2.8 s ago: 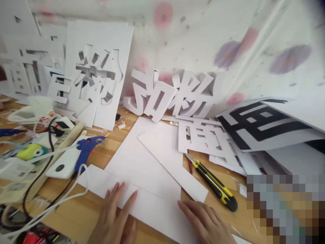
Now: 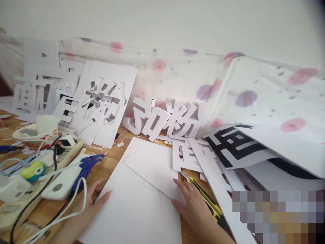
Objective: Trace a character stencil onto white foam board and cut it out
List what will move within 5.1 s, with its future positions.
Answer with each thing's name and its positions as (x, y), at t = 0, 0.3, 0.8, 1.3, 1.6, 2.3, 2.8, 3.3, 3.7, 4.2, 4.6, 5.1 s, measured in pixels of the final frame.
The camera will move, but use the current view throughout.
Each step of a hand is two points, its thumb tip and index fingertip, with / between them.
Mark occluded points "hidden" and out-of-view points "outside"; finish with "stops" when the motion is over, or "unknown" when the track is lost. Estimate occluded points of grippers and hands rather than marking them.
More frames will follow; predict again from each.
shorter white foam strip with angled end: (156, 176) (157, 175) (149, 166) (181, 143) (180, 150) (180, 144) stops
yellow and black utility knife: (206, 199) (206, 199) (206, 199) (206, 199) (206, 199) (206, 199) (201, 197) (151, 210) (116, 214) (114, 214) stops
left hand: (110, 189)/(106, 179) (109, 187)/(105, 176) (107, 188)/(105, 180) (106, 189)/(107, 182) (107, 190)/(107, 182) (104, 187)/(105, 182) (100, 185)/(102, 179) (99, 232)/(106, 215) (108, 241)/(105, 226) (108, 242)/(105, 227) (107, 242)/(105, 227) outside/(113, 225)
right hand: (178, 197)/(174, 182) (179, 198)/(177, 180) (179, 179)/(177, 166) (189, 160)/(192, 160) (186, 160)/(191, 159) (184, 155)/(187, 157) (199, 196)/(197, 191) (155, 217)/(153, 211) (121, 219)/(120, 217) (121, 219)/(121, 218) (122, 220)/(121, 219) (128, 224)/(124, 229)

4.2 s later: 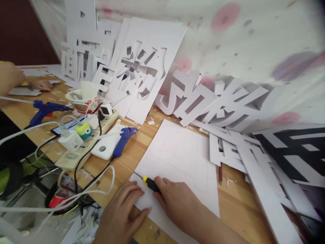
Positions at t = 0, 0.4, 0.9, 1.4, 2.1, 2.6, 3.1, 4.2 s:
yellow and black utility knife: (154, 186) (154, 187) (152, 185) (153, 186) (166, 197) (175, 204) (174, 202) (182, 207)
left hand: (146, 207)/(143, 194) (146, 207)/(144, 194) (151, 222)/(151, 195) (153, 218)/(149, 193) (153, 215)/(150, 193) (153, 215)/(150, 194) (144, 179)/(147, 164) (149, 168)/(148, 154)
right hand: (158, 192)/(157, 190) (158, 192)/(157, 191) (164, 199)/(161, 202) (174, 204)/(169, 213) (180, 218)/(173, 211) (194, 217)/(180, 208) (191, 228)/(189, 220) outside/(192, 223)

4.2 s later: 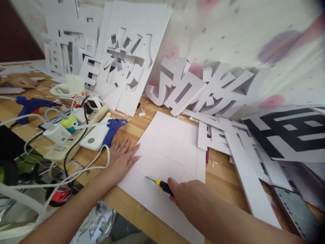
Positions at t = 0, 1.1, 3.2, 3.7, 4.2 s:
yellow and black utility knife: (167, 188) (203, 211) (256, 216) (240, 201) (240, 201)
left hand: (138, 156)/(138, 145) (137, 156)/(138, 144) (134, 151)/(136, 142) (141, 153)/(140, 142) (143, 150)/(138, 138)
right hand: (180, 216)/(175, 200) (218, 242)/(202, 220) (266, 228)/(242, 202) (207, 192)/(206, 175) (188, 188)/(185, 171)

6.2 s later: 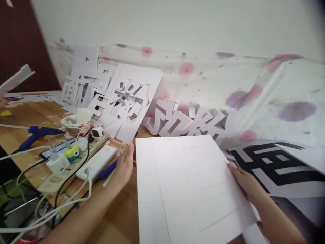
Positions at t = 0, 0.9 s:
white foam board sheet with traced outline: (188, 190) (168, 206)
left hand: (134, 145)/(139, 144) (135, 156)/(134, 156)
right hand: (227, 164)/(227, 171) (198, 160)/(203, 169)

